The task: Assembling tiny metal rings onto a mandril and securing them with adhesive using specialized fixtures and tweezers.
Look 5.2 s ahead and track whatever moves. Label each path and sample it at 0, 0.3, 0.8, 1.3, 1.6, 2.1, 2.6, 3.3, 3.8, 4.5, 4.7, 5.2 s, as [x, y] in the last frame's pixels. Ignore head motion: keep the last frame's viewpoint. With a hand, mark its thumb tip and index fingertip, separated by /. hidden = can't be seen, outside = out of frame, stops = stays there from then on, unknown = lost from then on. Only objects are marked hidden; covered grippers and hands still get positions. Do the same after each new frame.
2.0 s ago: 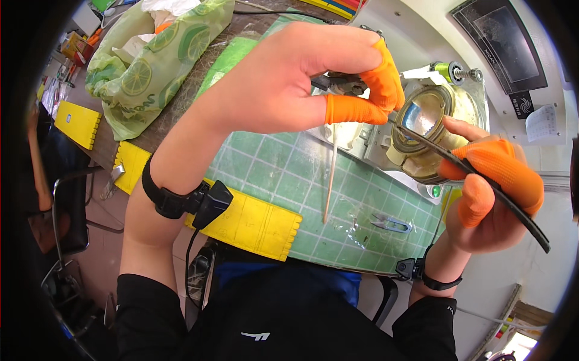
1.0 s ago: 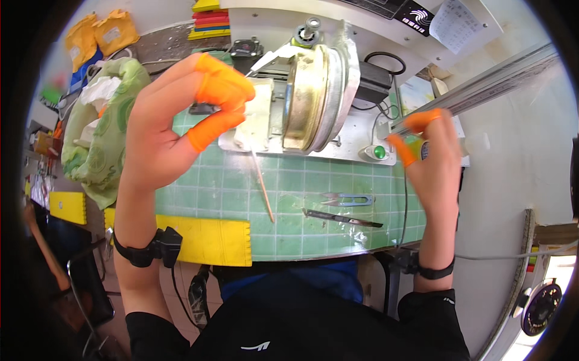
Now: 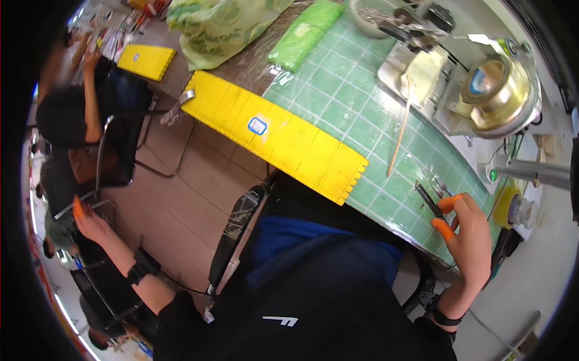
tiny metal tube with fine thread: hidden [274, 190] [379, 269] [384, 263] [386, 265] [393, 253] [349, 214] hidden hidden hidden hidden hidden
left hand: [79, 209]/[76, 202] [241, 199]/[247, 181] [339, 270]/[348, 269] [361, 265]/[368, 250] [363, 266]/[374, 247] [370, 264]/[380, 234] [333, 225]/[336, 194] [148, 145]/[146, 131] [241, 176]/[251, 162] [262, 172]/[266, 163] [231, 165]/[230, 153] outside
right hand: [439, 223]/[448, 207] [443, 223]/[451, 212] [374, 308]/[411, 253] [370, 266]/[391, 243] [378, 270]/[389, 247] [380, 266]/[399, 235] [354, 231]/[354, 212] [323, 205]/[319, 161] [343, 198]/[330, 151] [342, 202]/[328, 153] [339, 201]/[329, 152] [395, 184]/[405, 143]

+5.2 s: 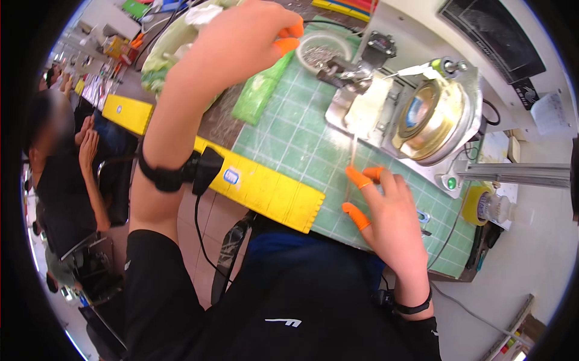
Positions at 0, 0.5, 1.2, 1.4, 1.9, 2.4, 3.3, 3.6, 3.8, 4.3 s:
left hand: [289, 36]/[296, 23] [320, 54]/[324, 49] [324, 43]/[326, 39] [326, 37]/[329, 32] [330, 36]/[330, 32] [330, 43]/[325, 39] [327, 45]/[332, 44] [326, 45]/[335, 48] [323, 51]/[333, 51] [326, 43]/[328, 42]
right hand: [351, 209]/[355, 174] [340, 201]/[345, 176] [337, 201]/[341, 172] [341, 201]/[344, 172] [341, 203]/[343, 176] stops

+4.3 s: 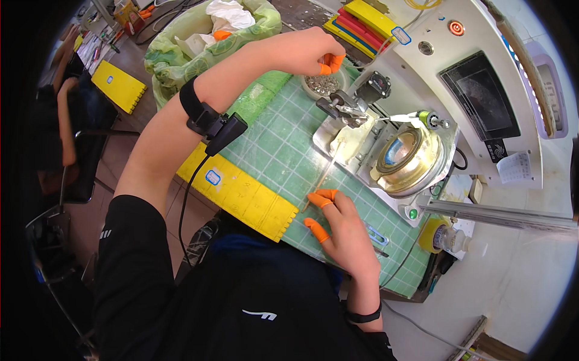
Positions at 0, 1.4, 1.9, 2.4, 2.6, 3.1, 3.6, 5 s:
tiny metal tube ring: hidden [347, 215] [352, 216] [361, 169] [363, 154] [367, 121] [371, 119] [366, 118]
left hand: [326, 69]/[327, 68] [329, 226]/[337, 192] [341, 235]/[356, 187] [335, 212]/[332, 200] [335, 137]/[338, 133] [363, 113]/[368, 105] [361, 113]/[374, 105] [331, 122]/[345, 115]
right hand: [311, 224]/[316, 199] [334, 228]/[354, 197] [342, 228]/[360, 217] [339, 225]/[358, 216] [339, 197]/[356, 184] [373, 136]/[370, 122] [368, 130]/[369, 121] [368, 122]/[373, 121]

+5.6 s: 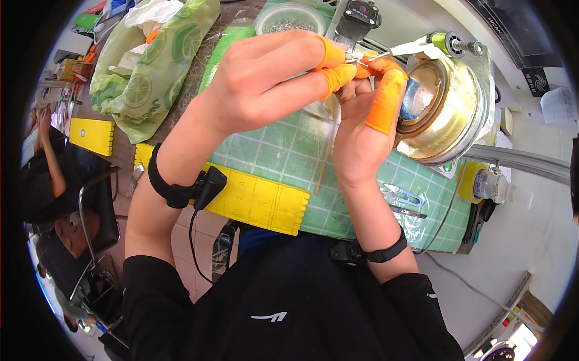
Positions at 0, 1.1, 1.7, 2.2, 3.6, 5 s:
left hand: [315, 81]/[324, 67] [272, 110]/[286, 99] [388, 234]/[413, 221] [435, 282]/[454, 263] [311, 213]/[317, 206] [287, 42]/[289, 34]
right hand: [393, 81]/[368, 60] outside [536, 167]/[543, 176] [506, 234]/[518, 232] [432, 270]/[447, 261] [460, 131]/[468, 125]

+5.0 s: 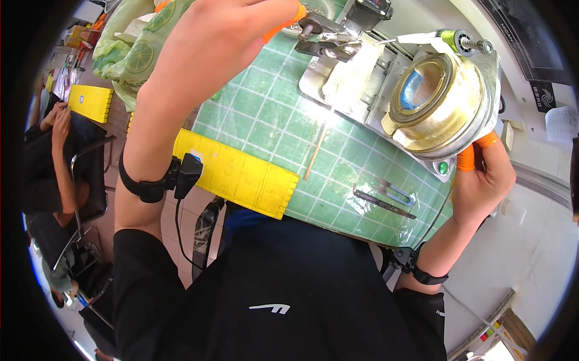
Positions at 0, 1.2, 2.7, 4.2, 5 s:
left hand: [292, 20]/[295, 12] [305, 22]/[317, 9] [401, 51]/[379, 42] [302, 166]/[295, 158] [296, 163]/[309, 152]
right hand: [459, 133]/[468, 127] [496, 185]/[498, 174] [534, 103]/[542, 75] [362, 55]/[359, 48] [316, 130]/[322, 112]

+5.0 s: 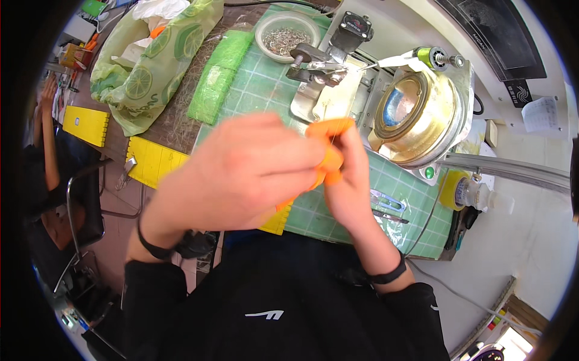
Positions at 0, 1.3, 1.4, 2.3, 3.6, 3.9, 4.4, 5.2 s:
wooden applicator stick: hidden [372, 138] [369, 133] hidden [353, 181] stops
left hand: [294, 182]/[305, 171] [297, 168]/[299, 164] [296, 169]/[298, 165] [312, 180]/[305, 180] [211, 25]/[230, 6] [208, 25]/[231, 5] [209, 23]/[234, 4] [210, 29]/[235, 7]
right hand: [309, 150]/[313, 134] [357, 199]/[359, 178] [354, 198]/[358, 176] [417, 187]/[432, 167] [440, 198]/[429, 193] [440, 199]/[428, 194] [464, 326]/[467, 314] [465, 338]/[468, 329]

